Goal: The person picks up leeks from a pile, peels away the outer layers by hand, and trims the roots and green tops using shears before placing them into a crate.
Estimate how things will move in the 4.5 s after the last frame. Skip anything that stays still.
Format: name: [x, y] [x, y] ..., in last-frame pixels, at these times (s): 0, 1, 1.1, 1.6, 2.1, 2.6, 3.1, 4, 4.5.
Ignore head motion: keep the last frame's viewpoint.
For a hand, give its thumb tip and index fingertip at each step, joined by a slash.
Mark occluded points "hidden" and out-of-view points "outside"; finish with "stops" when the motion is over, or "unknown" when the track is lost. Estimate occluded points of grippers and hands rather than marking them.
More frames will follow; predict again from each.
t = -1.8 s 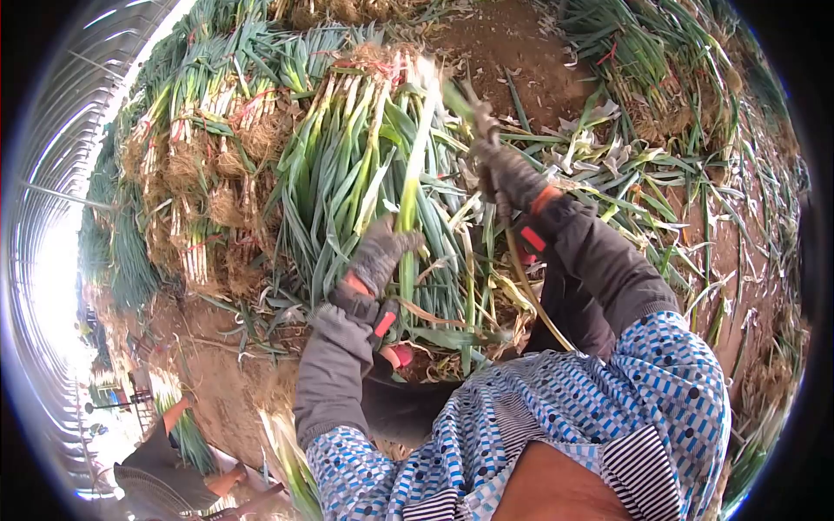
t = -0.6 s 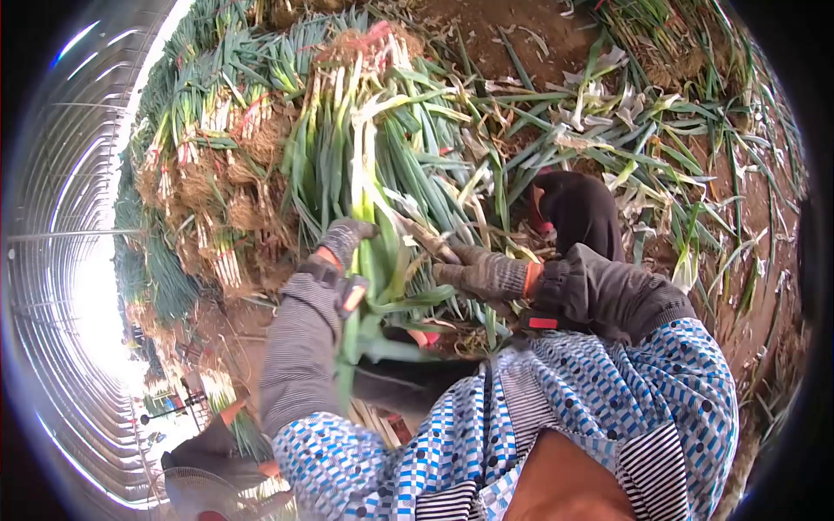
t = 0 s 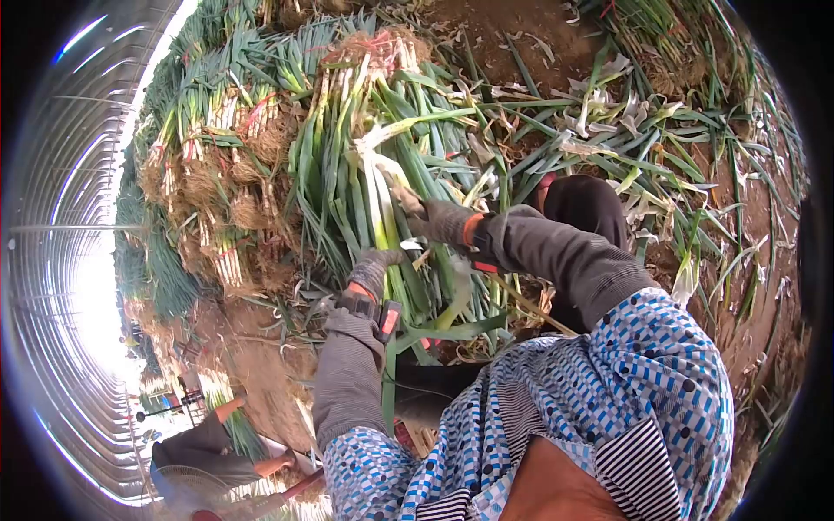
metal nozzle tool with hose: [408, 201] [446, 121] [462, 98] [457, 98] [443, 132] [449, 117] [463, 137] [401, 182] [436, 222]
bunch of three long leeks: [386, 237] [398, 195] [386, 157] [351, 131] [369, 163] [377, 143] [330, 164] [384, 238] [375, 246]
left hand: [400, 252]/[402, 254] [410, 222]/[396, 207] [395, 183]/[380, 172] [355, 145]/[344, 141] [371, 177]/[362, 172] [378, 155]/[367, 150] [340, 187]/[343, 188] [395, 244]/[400, 241] [384, 255]/[391, 252]
right hand: [409, 224]/[420, 213] [455, 154]/[461, 159] [470, 139]/[474, 148] [463, 148]/[468, 136] [454, 184]/[459, 184] [454, 170]/[460, 169] [453, 188]/[462, 200] [403, 211]/[416, 204] [434, 250]/[428, 215]

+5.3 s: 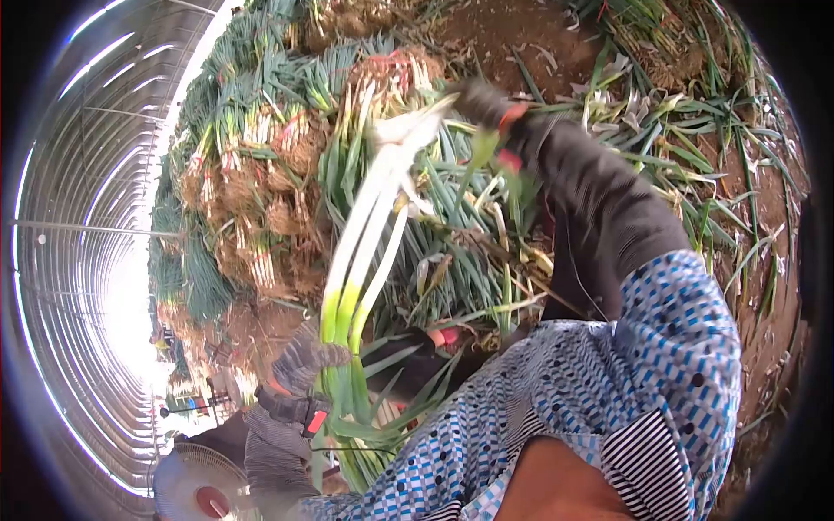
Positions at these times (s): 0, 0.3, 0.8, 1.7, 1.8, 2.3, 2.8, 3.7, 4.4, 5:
metal nozzle tool with hose: [478, 242] [478, 242] [478, 242] hidden hidden hidden hidden hidden [408, 307] [419, 173]
bunch of three long leeks: [340, 313] [342, 329] [338, 353] [314, 333] [312, 323] [188, 361] outside [342, 452] hidden hidden
strip of leek skin with green leaf: [476, 137] [577, 127] hidden hidden hidden hidden hidden hidden hidden hidden
white piece of leek skin: hidden [385, 111] [367, 125] [460, 47] hidden hidden hidden hidden hidden hidden
left hand: [353, 355]/[351, 325] [354, 368]/[350, 337] [350, 393]/[344, 354] [324, 357]/[321, 341] [323, 342]/[314, 325] [214, 369]/[201, 358] [175, 516]/[163, 513] [340, 435]/[322, 436] [377, 290]/[389, 286] [412, 234]/[415, 233]
right hand: [453, 107]/[445, 95] [549, 90]/[546, 71] [427, 152]/[432, 143] [444, 65]/[450, 71] [391, 116]/[404, 121] [420, 148]/[415, 145] [482, 235]/[471, 231] [531, 219]/[526, 203] [495, 350]/[481, 328] [419, 203]/[435, 209]

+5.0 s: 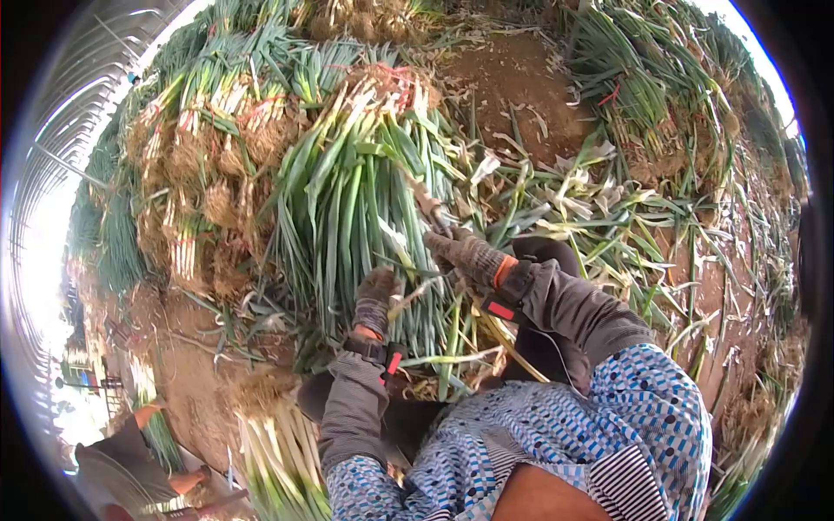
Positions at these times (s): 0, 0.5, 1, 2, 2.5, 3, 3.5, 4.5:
metal nozzle tool with hose: [430, 208] [437, 185] [447, 181] [385, 201] [394, 208] [446, 313] [418, 287] [454, 166]
pair of leeks: hidden [332, 146] [344, 139] [371, 219] [384, 247] [392, 273] [388, 296] [325, 174]
left hand: [387, 269]/[388, 268] [332, 152]/[328, 146] [342, 155]/[338, 154] [379, 228]/[356, 218] [388, 259]/[394, 261] [401, 282]/[397, 270] [399, 304]/[405, 297] [326, 183]/[320, 182]
right hand: [424, 242]/[432, 251] [440, 219]/[440, 222] [447, 219]/[449, 217] [383, 227]/[396, 229] [396, 237]/[410, 234] [463, 347]/[472, 334] [428, 325]/[440, 305] [452, 198]/[451, 208]

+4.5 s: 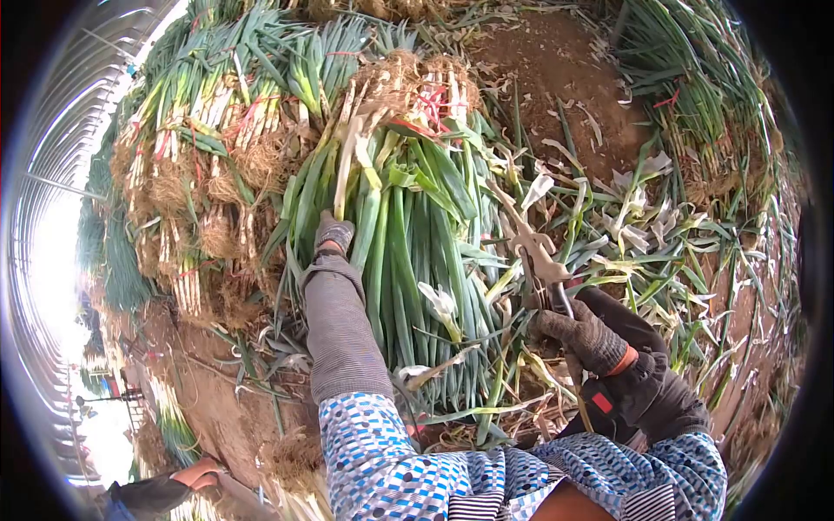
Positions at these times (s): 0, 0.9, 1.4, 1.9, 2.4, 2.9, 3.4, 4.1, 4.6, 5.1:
metal nozzle tool with hose: [540, 257] [550, 296] [483, 340] [443, 304] [455, 335] [492, 419] [494, 343] [530, 404] [549, 411] hidden
pair of leeks: [340, 208] [394, 268] [424, 309] [415, 330] [415, 340] [422, 345] [433, 375] [436, 430] [447, 495] outside
left hand: [342, 222]/[335, 217] [406, 293]/[387, 281] [440, 318]/[429, 315] [432, 340]/[426, 342] [424, 347]/[424, 344] [439, 359]/[433, 354] [444, 388]/[442, 377] [446, 432]/[431, 414] [491, 502]/[473, 451] outside
right hand: [540, 318]/[531, 317] [545, 351]/[542, 347] [485, 383]/[494, 362] [448, 343]/[466, 325] [465, 378]/[486, 359] [495, 455]/[505, 426] [483, 374]/[495, 359] [523, 453]/[524, 422] [545, 443]/[544, 412] unknown

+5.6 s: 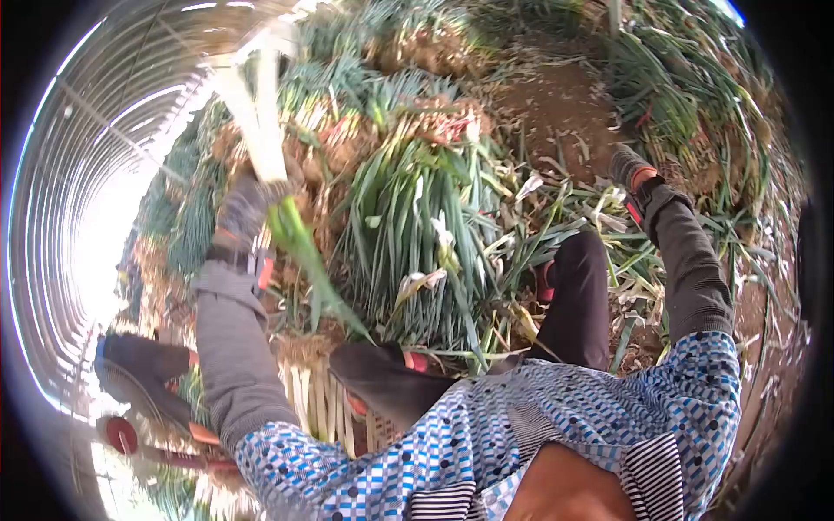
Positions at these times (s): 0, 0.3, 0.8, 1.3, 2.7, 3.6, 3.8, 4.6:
metal nozzle tool with hose: hidden hidden hidden hidden [485, 217] [449, 217] [445, 197] [451, 168]
pair of leeks: [276, 195] [204, 236] [209, 292] [187, 335] hidden hidden hidden hidden
left hand: [293, 191]/[289, 179] [192, 232]/[192, 216] [179, 307]/[186, 290] [181, 333]/[178, 329] [368, 280]/[366, 280] [403, 264]/[398, 252] [379, 241]/[373, 231] [388, 163]/[371, 146]
right hand: [599, 171]/[599, 160] [519, 201]/[521, 197] [278, 268]/[265, 247] [473, 186]/[476, 189] [515, 269]/[508, 252] [447, 245]/[460, 239] [442, 226]/[453, 224] [440, 185]/[454, 185]

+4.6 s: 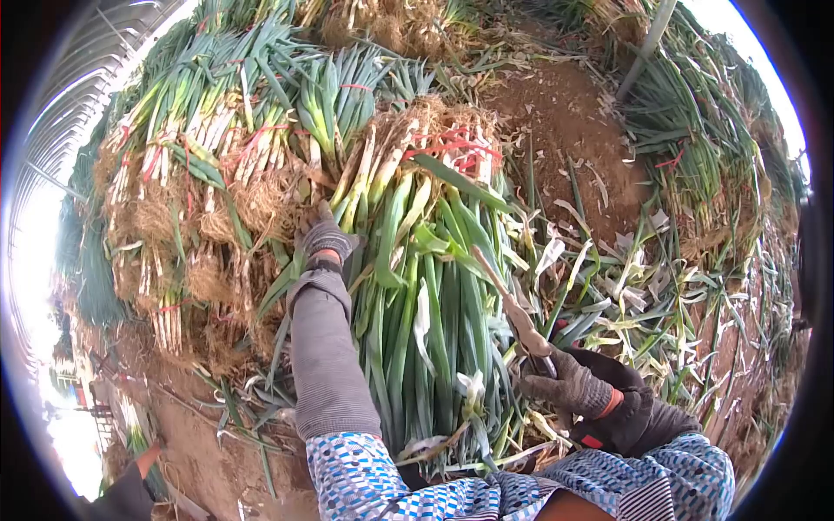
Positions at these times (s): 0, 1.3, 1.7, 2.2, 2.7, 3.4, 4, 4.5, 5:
metal nozzle tool with hose: [524, 326] [541, 328] [518, 308] [512, 304] [542, 336] [544, 355] [527, 326] [532, 339] [540, 371]
handful of unpeeled leeks: [344, 212] [439, 302] [449, 292] [449, 292] [449, 292] hidden hidden hidden hidden
handful of unpeeled leeks: hidden [337, 230] [337, 230] [341, 240] [356, 251] [455, 305] stops
unpeeled leek with brown stalk: hidden hidden hidden hidden hidden hidden [343, 256] [348, 271] [331, 282]
left hand: [354, 238]/[319, 202] [416, 296]/[393, 277] [340, 266]/[312, 231] [355, 271]/[327, 250] [364, 308]/[337, 270] [352, 303]/[333, 291] [329, 273]/[326, 271] [346, 282]/[326, 268] [330, 321]/[304, 291]
right hand: [523, 388]/[523, 352] [537, 392]/[536, 367] [515, 367]/[519, 347] [509, 364]/[512, 340] [543, 402]/[535, 366] [542, 416]/[539, 380] [525, 387]/[530, 374] [530, 388]/[527, 364] [538, 427]/[533, 395]

